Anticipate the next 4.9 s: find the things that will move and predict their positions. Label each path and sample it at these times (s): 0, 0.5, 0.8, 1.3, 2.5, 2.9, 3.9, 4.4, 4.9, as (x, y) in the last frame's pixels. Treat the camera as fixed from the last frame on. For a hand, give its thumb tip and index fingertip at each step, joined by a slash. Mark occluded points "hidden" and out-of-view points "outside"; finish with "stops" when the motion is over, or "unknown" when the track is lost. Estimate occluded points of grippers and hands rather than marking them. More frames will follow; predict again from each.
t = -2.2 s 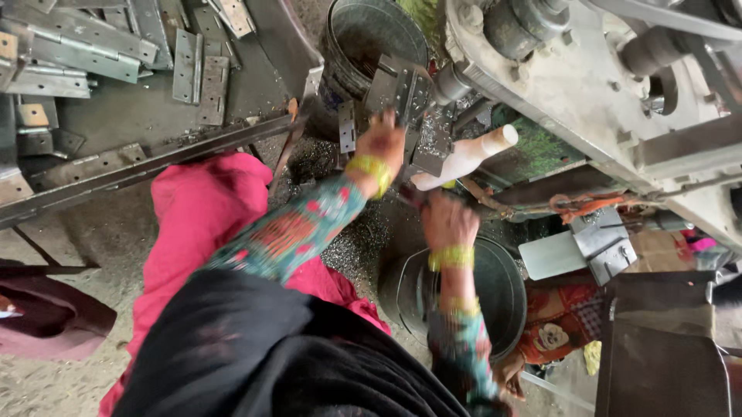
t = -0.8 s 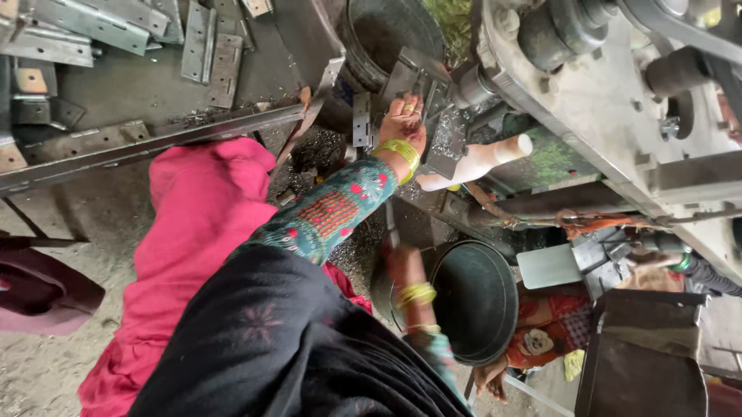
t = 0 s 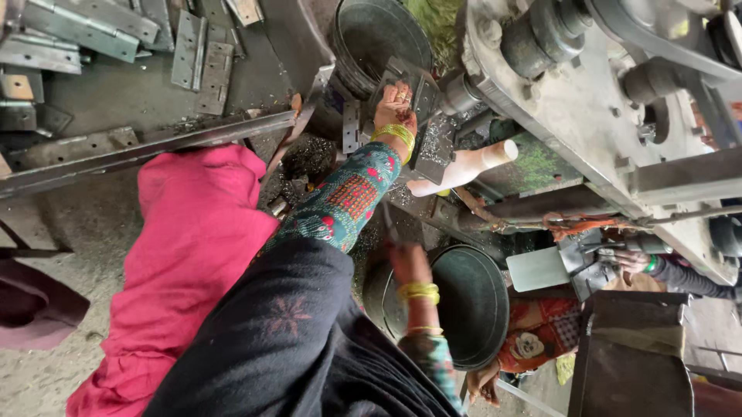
metal machine lever with handle: (391, 226) (403, 221) (414, 227) (414, 211) (389, 230) (397, 227) (427, 245) (413, 224) (410, 220)
steel hinge: (417, 95) (412, 122) (441, 128) (420, 113) (430, 95) (426, 96) hidden hidden hidden
steel hinge: (189, 51) (189, 51) (189, 51) (189, 51) (189, 51) (189, 51) (189, 51) (216, 32) (404, 129)
left hand: (408, 99)/(407, 89) (388, 163)/(399, 140) (431, 157)/(445, 144) (401, 159)/(402, 146) (423, 121)/(433, 111) (424, 117)/(430, 103) (278, 79)/(273, 82) (213, 48)/(198, 33) (392, 139)/(402, 126)
right hand: (384, 250)/(392, 257) (427, 217)/(443, 210) (437, 206)/(452, 205) (428, 216)/(441, 203) (380, 247)/(389, 252) (395, 250)/(399, 254) (449, 233)/(458, 231) (430, 218)/(437, 216) (426, 223)/(434, 216)

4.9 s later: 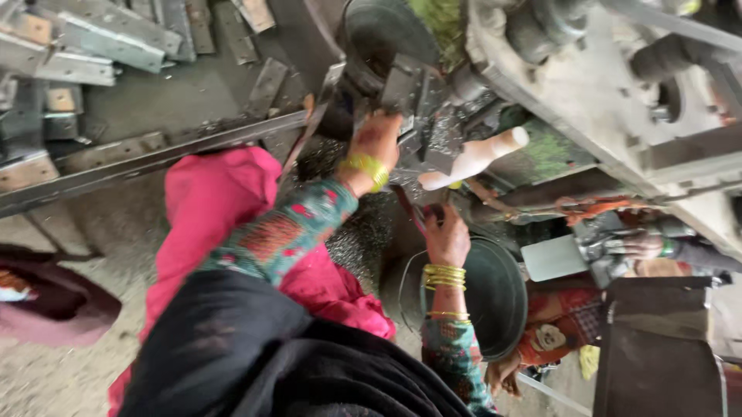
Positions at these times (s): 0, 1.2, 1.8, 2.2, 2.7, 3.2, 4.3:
metal machine lever with handle: (413, 213) (409, 220) (392, 231) (393, 229) (391, 234) (394, 228) (413, 226)
steel hinge: (400, 122) (419, 98) (419, 93) (422, 93) (419, 104) (416, 100) (412, 128)
left hand: (390, 135)/(399, 122) (394, 113)/(407, 117) (408, 122)/(407, 102) (399, 113)/(409, 106) (397, 119)/(407, 117) (408, 129)/(408, 114) (388, 164)/(394, 152)
right hand: (429, 215)/(436, 208) (406, 239)/(410, 239) (394, 240)/(402, 245) (395, 240)/(401, 245) (391, 244)/(395, 249) (395, 242)/(398, 247) (433, 207)/(442, 205)

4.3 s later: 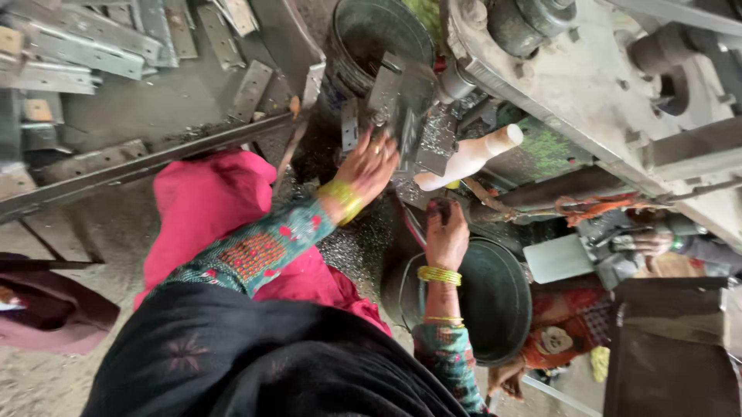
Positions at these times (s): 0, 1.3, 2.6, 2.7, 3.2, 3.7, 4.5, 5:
metal machine lever with handle: (412, 225) (397, 224) (390, 229) (394, 225) (411, 211) (419, 215) (421, 225) (415, 221)
steel hinge: (402, 125) (414, 109) (418, 81) (399, 78) hidden hidden hidden hidden
dull steel hinge: (250, 90) (250, 90) (250, 90) (250, 90) (260, 63) (252, 66) (236, 109) (315, 102)
left hand: (385, 162)/(392, 149) (404, 143)/(402, 141) (409, 90)/(412, 88) (401, 103)/(403, 101) (260, 68)/(256, 58) (232, 67)/(221, 46) (259, 124)/(255, 101) (298, 136)/(298, 103)
right hand: (432, 205)/(441, 203) (396, 239)/(404, 244) (381, 247)/(392, 252) (395, 245)/(405, 248) (430, 196)/(441, 197) (437, 206)/(450, 202) (435, 213)/(447, 211) (428, 221)/(440, 210)

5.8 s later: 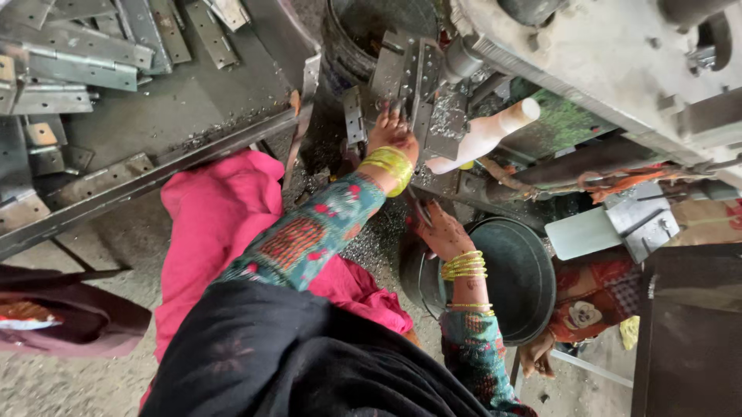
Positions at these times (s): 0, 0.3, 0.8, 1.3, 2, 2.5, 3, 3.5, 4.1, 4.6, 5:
metal machine lever with handle: (419, 208) (415, 211) (415, 207) (406, 211) (405, 219) (424, 212) (423, 208) (405, 225) (419, 211) (408, 218) (417, 215)
dull steel hinge: (423, 81) (424, 81) (421, 73) (415, 75) (421, 62) (441, 126) (414, 122) (409, 106) (418, 92) (415, 80) (418, 81)
left hand: (404, 144)/(401, 131) (406, 137)/(407, 117) (404, 131)/(401, 114) (410, 99)/(412, 83) (408, 97)/(409, 74) (428, 142)/(439, 137) (401, 158)/(400, 160) (399, 143)/(398, 141) (412, 135)/(406, 124) (408, 123)/(408, 114) (410, 116)/(408, 111)
right hand: (411, 222)/(424, 206) (412, 230)/(419, 222) (417, 234)/(425, 237) (410, 233)/(417, 235) (403, 239)/(415, 242) (449, 190)/(463, 189) (436, 206)/(448, 194) (404, 241)/(413, 240) (420, 236)/(427, 238) (410, 240)/(414, 242) (416, 240)/(427, 242)

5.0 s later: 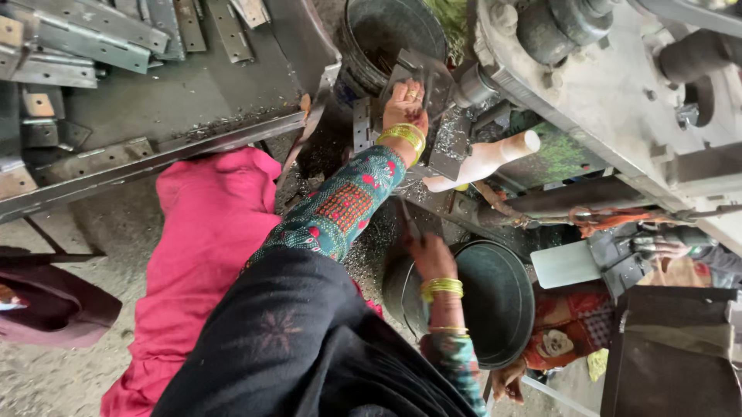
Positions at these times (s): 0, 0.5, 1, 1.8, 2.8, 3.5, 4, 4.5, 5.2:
metal machine lever with handle: (409, 222) (410, 220) (406, 232) (420, 202) (422, 210) (410, 222) (414, 220) (399, 219) (404, 223)
steel hinge: (231, 32) (231, 32) (231, 32) (220, 45) (430, 110) (432, 101) (427, 96) (427, 89) (436, 79)
left hand: (413, 124)/(412, 119) (415, 125)/(412, 123) (374, 143)/(367, 145) (232, 81)/(226, 63) (413, 173)/(426, 158) (395, 112)/(409, 115) (395, 104)/(405, 89) (394, 94)/(406, 76) (420, 103)/(420, 80)
right hand: (406, 246)/(417, 250) (404, 243)/(414, 248) (416, 240)/(422, 238) (440, 197)/(456, 190) (435, 210)/(443, 200) (408, 242)/(415, 245) (409, 244)/(414, 247) (400, 242)/(404, 244) (403, 245)/(414, 241)

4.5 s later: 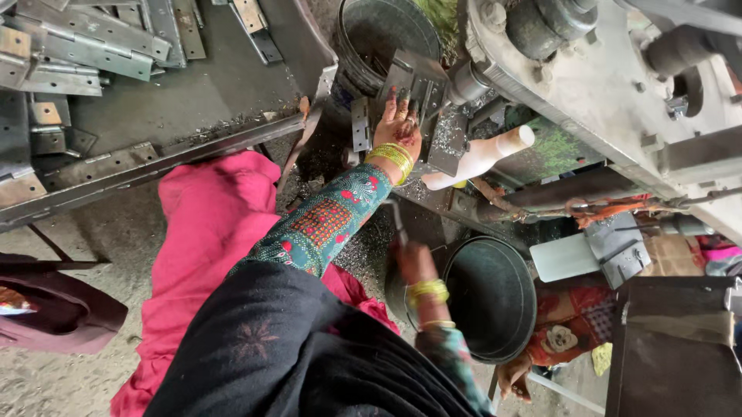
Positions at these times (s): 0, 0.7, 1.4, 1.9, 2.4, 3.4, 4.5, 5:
metal machine lever with handle: (399, 226) (404, 229) (424, 229) (408, 219) (409, 220) (394, 236) (398, 233) (412, 210)
steel hinge: (422, 98) (430, 89) (437, 127) (415, 123) (424, 114) (421, 100) hidden hidden
dark steel hinge: (264, 45) (264, 45) (264, 45) (264, 45) (264, 45) (264, 45) (264, 45) (228, 46)
left hand: (390, 104)/(402, 87) (416, 112)/(416, 90) (444, 151)/(452, 129) (407, 159)/(405, 151) (408, 127)/(411, 125) (404, 137)/(403, 138) (371, 119)/(377, 117) (256, 55)/(262, 60)
right hand: (401, 248)/(405, 250) (404, 251)/(414, 247) (439, 216)/(447, 211) (415, 232)/(424, 233) (412, 249)/(415, 249) (385, 251)/(394, 257) (405, 248)/(411, 251) (446, 180)/(455, 182)

